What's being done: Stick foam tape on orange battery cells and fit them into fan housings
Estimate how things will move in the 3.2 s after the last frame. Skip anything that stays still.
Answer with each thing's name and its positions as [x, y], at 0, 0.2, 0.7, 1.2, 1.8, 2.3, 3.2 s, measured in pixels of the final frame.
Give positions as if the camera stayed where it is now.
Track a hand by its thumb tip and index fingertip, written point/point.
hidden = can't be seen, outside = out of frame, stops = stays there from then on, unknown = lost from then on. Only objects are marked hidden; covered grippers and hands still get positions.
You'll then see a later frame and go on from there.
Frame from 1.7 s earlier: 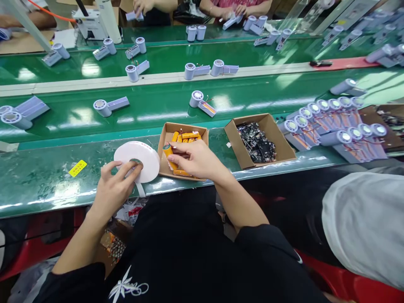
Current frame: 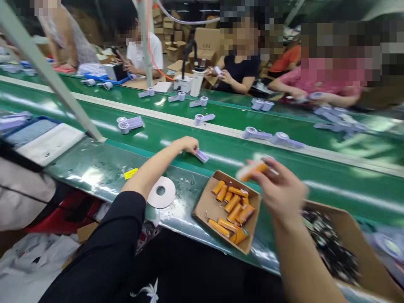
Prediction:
white foam tape roll: [161, 192] [161, 192] [161, 192] [161, 192] [165, 181] [169, 173] [192, 192]
orange battery cell: [254, 170] [213, 150] [208, 158] [245, 165] [314, 180] stops
lavender fan housing: [199, 154] [201, 153] [203, 156] [235, 148] [307, 172] stops
left hand: [196, 157]/[195, 154] [202, 150]/[198, 148] [203, 149]/[204, 150] [182, 186]/[186, 182] [166, 194]/[172, 186] [172, 191]/[174, 179] [182, 203]/[200, 198]
right hand: [244, 169]/[253, 159] [211, 151]/[210, 143] [202, 159]/[203, 158] [233, 154]/[233, 159] [194, 221]/[194, 204] [215, 194]/[211, 191] [251, 216]/[257, 209]

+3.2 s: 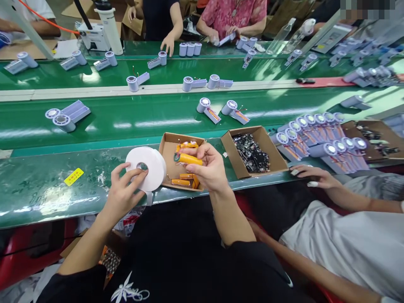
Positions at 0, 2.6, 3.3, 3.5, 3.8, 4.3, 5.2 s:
white foam tape roll: [145, 168] [122, 176] stops
orange battery cell: [189, 159] [168, 209] [213, 199] [224, 196] [189, 112] [178, 118] [208, 119]
lavender fan housing: [71, 119] [71, 119] [108, 116] [133, 116] [170, 121] [173, 120] [201, 116]
left hand: [139, 183]/[149, 171] [160, 199]/[168, 198] [108, 122]/[109, 121] [128, 121]/[130, 121] [165, 124]/[167, 124] [173, 117]/[171, 118] [118, 194]/[126, 181]
right hand: [185, 166]/[195, 156] [157, 218]/[154, 204] unknown

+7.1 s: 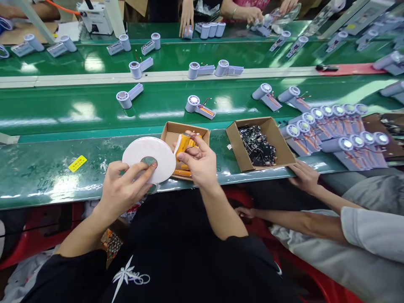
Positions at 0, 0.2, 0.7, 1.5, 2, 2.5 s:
white foam tape roll: [149, 160] [161, 181] [127, 167] stops
orange battery cell: [182, 147] [216, 118] [228, 152] [163, 100] [166, 107] [168, 112]
lavender fan housing: [129, 96] [129, 96] [136, 91] [153, 106] [157, 108] [160, 106]
left hand: [151, 176]/[157, 165] [156, 193]/[160, 182] [143, 102]/[137, 95] [152, 106]/[154, 107] [161, 106]/[161, 106] [162, 102]/[164, 103]
right hand: [174, 155]/[178, 134] [210, 124]/[217, 111] [227, 158]/[233, 138] [162, 107]/[161, 95] [166, 115]/[163, 105] [168, 119]/[163, 113]

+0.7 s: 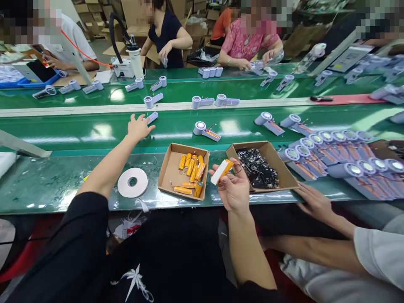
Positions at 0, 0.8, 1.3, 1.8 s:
orange battery cell: [222, 172] [170, 126] [172, 131] [173, 135]
lavender fan housing: [148, 120] [162, 132] [165, 133] [167, 131]
left hand: [153, 126]/[149, 121] [161, 130]/[162, 130] [168, 129]/[168, 130] [169, 126]/[171, 127]
right hand: [220, 177]/[228, 160] [168, 131]/[168, 122] [172, 137]/[170, 129] [174, 140]/[170, 136]

